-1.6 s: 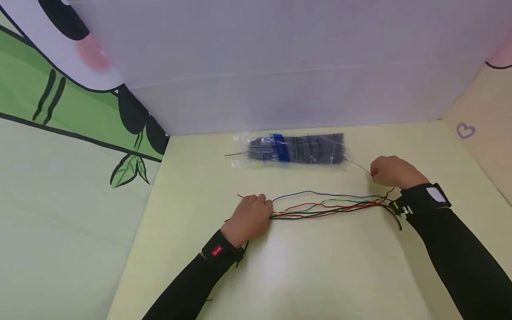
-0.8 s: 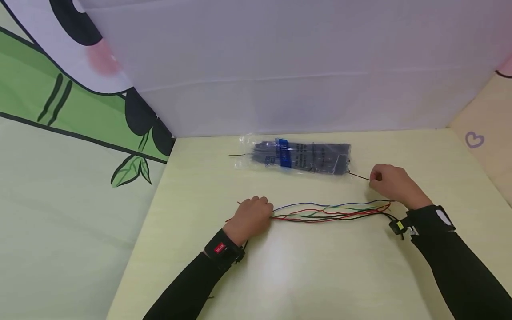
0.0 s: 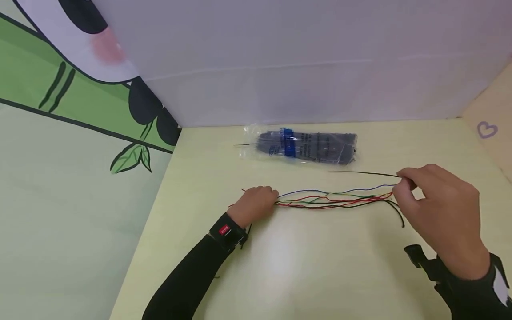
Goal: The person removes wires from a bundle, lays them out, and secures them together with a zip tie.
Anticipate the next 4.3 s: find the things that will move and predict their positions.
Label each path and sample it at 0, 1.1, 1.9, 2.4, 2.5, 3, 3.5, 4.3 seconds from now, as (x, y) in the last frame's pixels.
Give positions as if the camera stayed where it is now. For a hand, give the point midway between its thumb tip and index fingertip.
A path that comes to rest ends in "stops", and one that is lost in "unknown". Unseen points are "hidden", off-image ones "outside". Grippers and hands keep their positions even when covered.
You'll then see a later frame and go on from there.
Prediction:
black zip tie: (372, 173) (297, 216) (293, 209) (293, 210) (292, 210) (289, 209) (290, 213) (292, 216)
left hand: (263, 203) (262, 196) (267, 182) (274, 174) (275, 179) (281, 184) (282, 187) (283, 189)
right hand: (393, 181) (318, 237) (303, 229) (294, 219) (292, 218) (289, 204) (291, 195) (294, 194)

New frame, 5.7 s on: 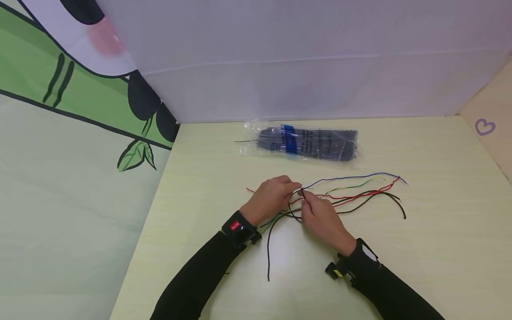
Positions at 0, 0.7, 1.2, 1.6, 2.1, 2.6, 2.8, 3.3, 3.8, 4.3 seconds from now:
bundle of colored wires: (330, 197) (334, 197) (334, 198) (334, 197) (333, 198) (331, 198) (331, 199) (313, 207) stops
left hand: (288, 190) (287, 188) (287, 189) (287, 189) (287, 189) (287, 190) (287, 191) (287, 190) (300, 193) (295, 198)
right hand: (292, 196) (299, 192) (299, 193) (300, 192) (300, 193) (295, 198) (292, 201) (303, 193) (302, 193) (308, 193)

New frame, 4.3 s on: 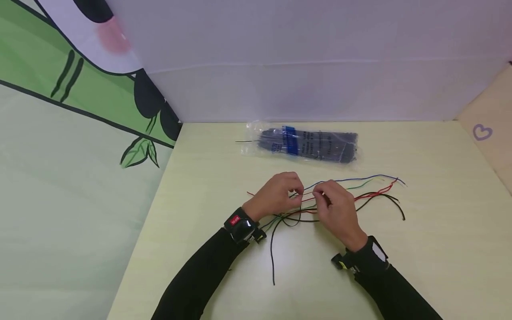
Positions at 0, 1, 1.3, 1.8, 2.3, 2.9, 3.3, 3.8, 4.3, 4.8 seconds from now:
bundle of colored wires: (312, 207) (314, 210) (317, 206) (320, 201) (320, 200) (322, 200) (322, 201) (324, 205) (316, 200) (309, 204)
black zip tie: (294, 223) (292, 210) (296, 199) (307, 192) (311, 189) (319, 185) (320, 185) (322, 184) (308, 230) (308, 230)
left hand: (293, 198) (290, 200) (288, 202) (282, 204) (279, 204) (273, 205) stops
right hand: (306, 193) (301, 190) (311, 183) (324, 175) (331, 171) (344, 164) (346, 161) (349, 159) (299, 196) (298, 204)

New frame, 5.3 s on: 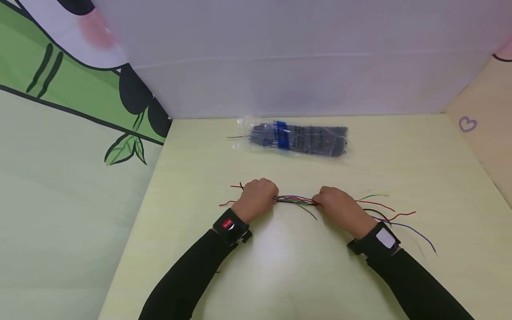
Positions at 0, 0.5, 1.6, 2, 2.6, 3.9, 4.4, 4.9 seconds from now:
black zip tie: (299, 206) (283, 215) (271, 242) (265, 247) (267, 252) (251, 251) (239, 252) hidden
left hand: (265, 202) (257, 199) (255, 197) (253, 195) (261, 187) (265, 186) (260, 191) unknown
right hand: (308, 206) (336, 207) (335, 223) (337, 221) (339, 203) (297, 203) (305, 208) unknown

